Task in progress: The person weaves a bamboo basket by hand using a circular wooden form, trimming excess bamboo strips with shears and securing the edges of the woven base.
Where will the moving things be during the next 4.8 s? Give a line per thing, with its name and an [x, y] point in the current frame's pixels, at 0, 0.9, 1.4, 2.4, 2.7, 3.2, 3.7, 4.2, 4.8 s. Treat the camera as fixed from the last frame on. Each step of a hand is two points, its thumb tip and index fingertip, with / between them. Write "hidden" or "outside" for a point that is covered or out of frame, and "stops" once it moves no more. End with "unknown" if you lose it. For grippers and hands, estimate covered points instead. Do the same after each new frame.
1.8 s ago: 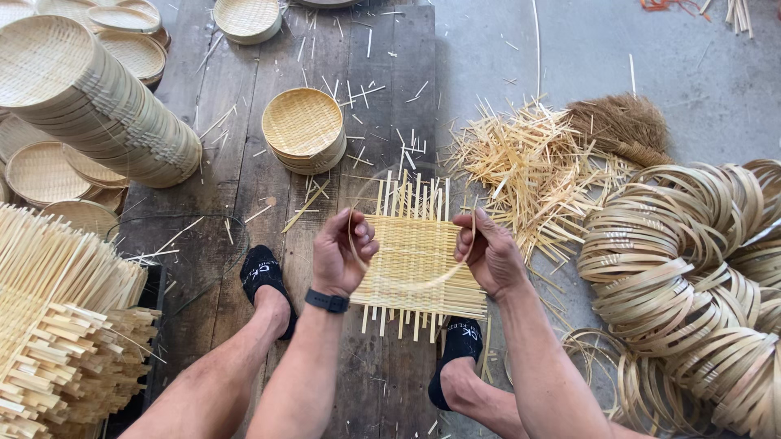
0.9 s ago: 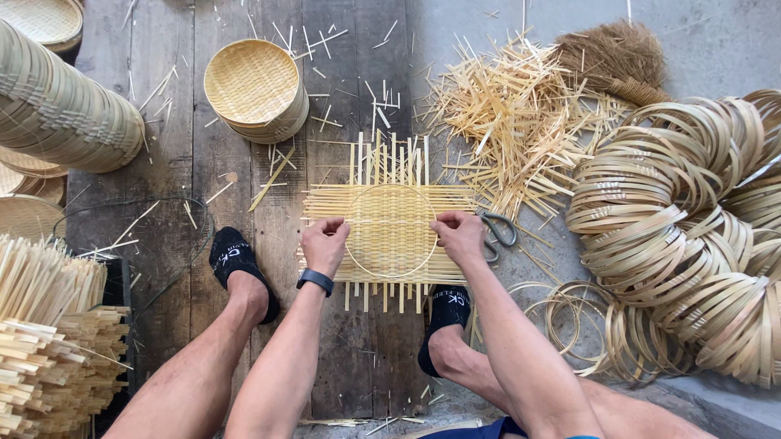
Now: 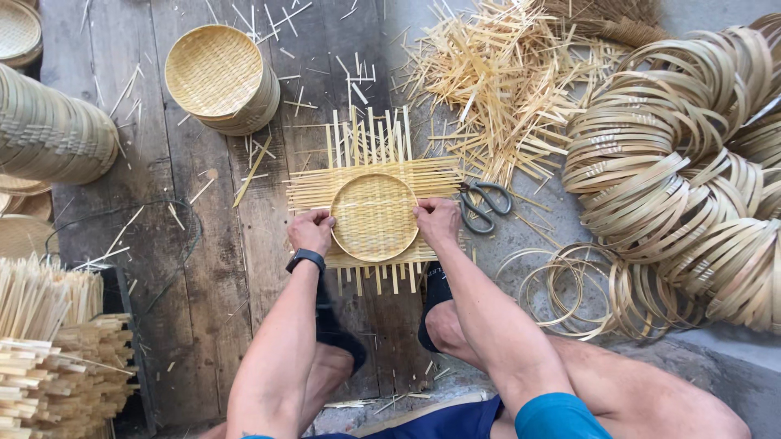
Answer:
woven bamboo mat (basket base): [372, 210] [372, 210] [382, 194] [380, 229] [380, 225] [390, 218] [374, 243] [388, 221] [395, 226]
round wooden form with knob: hidden hidden hidden hidden hidden hidden [375, 240] [387, 217] [396, 227]
metal shears: [476, 200] [476, 200] [476, 200] [476, 200] [476, 200] [476, 200] [468, 211] [475, 241] [459, 248]
left hand: [331, 218]/[327, 212] [333, 225]/[328, 224] [375, 189]/[376, 183] [374, 187]/[369, 191] [381, 193]/[373, 186] [387, 263]/[390, 247] [400, 242]/[360, 214] [411, 243]/[399, 196] [423, 246]/[405, 202]
right hand: [416, 209]/[419, 203] [421, 221]/[425, 216] [354, 275]/[358, 226] [388, 185]/[396, 200] [399, 176]/[402, 189] [541, 206]/[540, 209] [482, 237]/[492, 212] [470, 260]/[484, 258] [464, 249]/[463, 234]

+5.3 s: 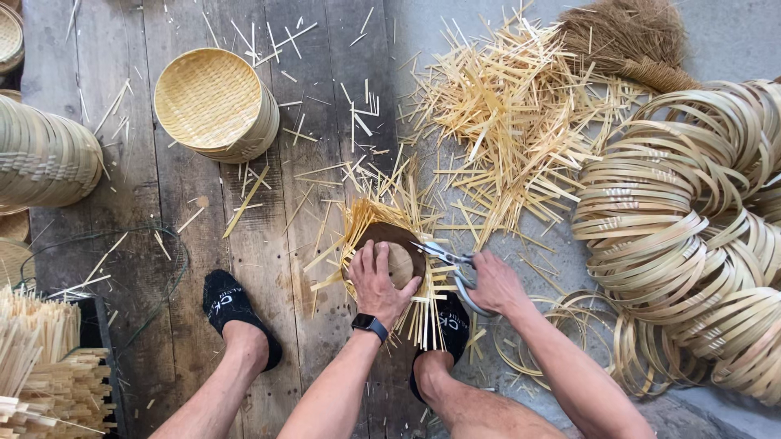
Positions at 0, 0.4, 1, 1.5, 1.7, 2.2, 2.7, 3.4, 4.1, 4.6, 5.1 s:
metal shears: [456, 266] [456, 258] [440, 237] [457, 245] [442, 236] [432, 232] [426, 225] [465, 238] [463, 221] [505, 227] [505, 227]
left hand: [415, 281]/[384, 242] [411, 286]/[386, 243] [400, 294]/[396, 244] [417, 278]/[378, 242] [411, 276]/[387, 239] [401, 289]/[399, 248] [402, 266]/[370, 229] [395, 286]/[395, 244] [388, 289]/[401, 254] [347, 284]/[344, 292] [352, 296]/[347, 292]
right hand: [458, 282]/[476, 263] [464, 267]/[478, 256] [447, 251]/[464, 233] [457, 255]/[479, 238] [446, 246]/[459, 230] [453, 244]/[457, 223] [440, 243]/[452, 219] [477, 239]/[482, 230] [474, 233]/[477, 233] [439, 285]/[443, 282] [412, 277]/[414, 279]

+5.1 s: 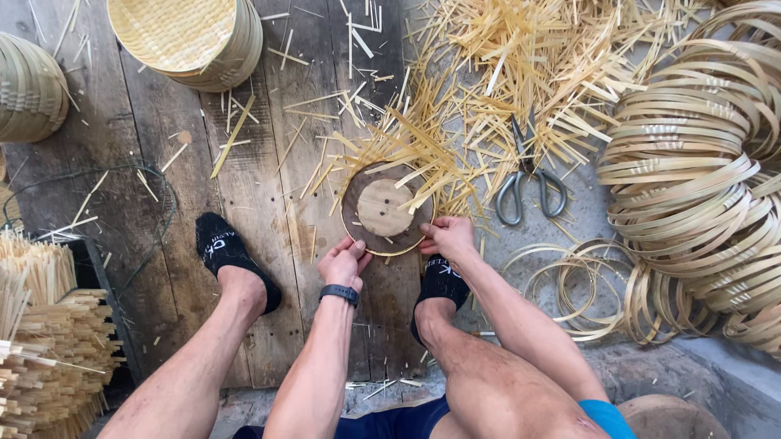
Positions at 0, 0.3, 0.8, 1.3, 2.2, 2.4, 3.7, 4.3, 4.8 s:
woven bamboo mat (basket base): [387, 210] [387, 214] [388, 209] [382, 207] [382, 214] [381, 216] [391, 227] [397, 227] [387, 228]
round wooden form with knob: [387, 209] [386, 212] [388, 208] [383, 206] [382, 213] [382, 215] [392, 225] [396, 225] [387, 227]
metal shears: [527, 173] [527, 173] [529, 180] [530, 197] [466, 207] [450, 208] [504, 175] stops
left hand: [359, 244]/[354, 239] [357, 240]/[335, 231] [399, 234]/[382, 183] [413, 222]/[362, 181] [411, 231]/[371, 184] [410, 232]/[374, 184] [389, 198]/[366, 182] [393, 173]/[386, 171] [340, 227]/[341, 224]
right hand: [422, 227]/[425, 229] [427, 223]/[436, 215] [506, 205]/[535, 187] [528, 228]/[532, 218] [474, 208]/[483, 200] [454, 206]/[479, 189] [502, 207]/[535, 183] [430, 207]/[433, 209] [428, 235]/[427, 234]

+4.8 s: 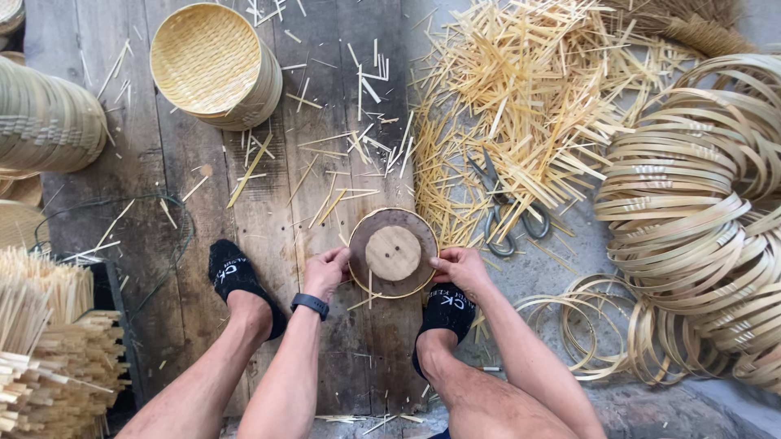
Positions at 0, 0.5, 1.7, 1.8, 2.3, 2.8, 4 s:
woven bamboo mat (basket base): [393, 254] [396, 253] [389, 265] [388, 263] [389, 268] [392, 267] [372, 264]
left hand: [348, 251]/[349, 249] [352, 254]/[352, 252] [344, 250]/[359, 246] [346, 249]/[360, 246] [347, 281]/[342, 269] [350, 284]/[347, 274] [332, 274]/[350, 266]
right hand: [432, 260]/[432, 260] [436, 256]/[436, 259] [379, 289]/[382, 234] [379, 287]/[383, 233] [428, 265]/[431, 257] [430, 263]/[430, 255] [366, 278]/[398, 231]

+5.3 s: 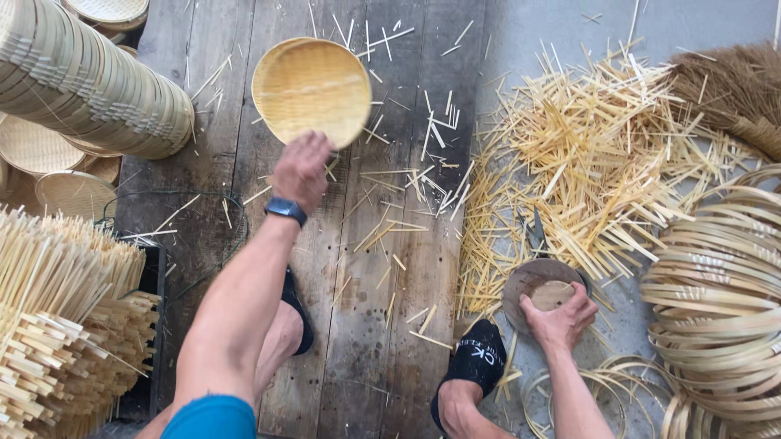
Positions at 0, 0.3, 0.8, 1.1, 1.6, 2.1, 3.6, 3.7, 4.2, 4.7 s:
woven bamboo mat (basket base): [315, 94] [296, 82] stops
round wooden form with knob: [547, 296] [548, 296] [539, 295] [502, 282] [428, 271] [422, 269] hidden hidden hidden hidden
woven bamboo mat (basket base): hidden hidden hidden outside outside outside [415, 269] [415, 274] [411, 273] [413, 264]
left hand: [316, 151]/[328, 142] [303, 132]/[314, 122] [305, 131]/[314, 120] [360, 186]/[354, 166] [343, 264]/[343, 239] [48, 376]/outside [406, 354]/[425, 335] [396, 324]/[388, 293] [390, 303]/[368, 275] [402, 322]/[422, 289]
right hand: [526, 299]/[577, 284] [526, 299]/[579, 282] [521, 297]/[575, 280] [530, 290]/[515, 265] [451, 295]/[441, 298] [448, 317]/[443, 321] [481, 313]/[479, 304] [479, 312]/[479, 305] [436, 319]/[458, 288] [438, 313]/[460, 284]

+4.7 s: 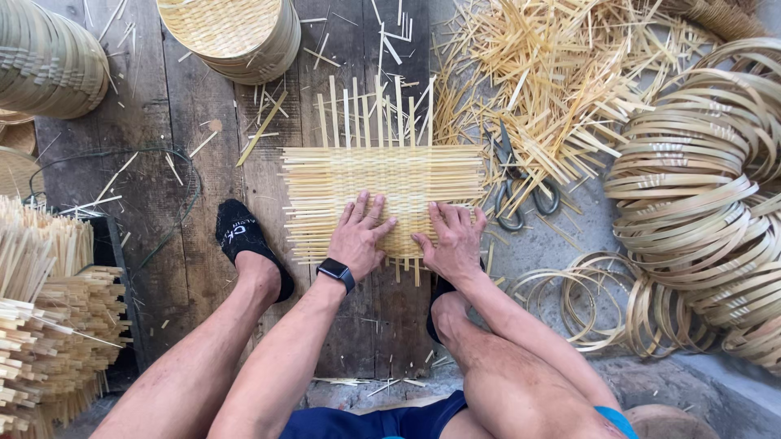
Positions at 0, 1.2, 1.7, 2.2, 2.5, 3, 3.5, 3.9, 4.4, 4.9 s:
thin bamboo hoop: hidden [579, 266] [578, 268] [439, 306] [413, 259] [392, 247] [393, 236] [382, 213] stops
left hand: [381, 254]/[395, 218] [385, 245]/[393, 208] [398, 237]/[392, 197] [368, 174]/[377, 234] [340, 187]/[367, 220] [346, 188]/[350, 209] [327, 185]/[344, 203] [323, 194]/[321, 194] [333, 209]/[328, 203] [335, 210]/[328, 203]
right hand: [414, 236]/[431, 204] [629, 270]/[632, 274] [618, 225]/[619, 223] [393, 235]/[407, 232] [400, 195]/[410, 168] [443, 192]/[435, 215] [456, 185]/[458, 218] [433, 207]/[435, 198] [424, 200]/[428, 192] [427, 199]/[430, 193]

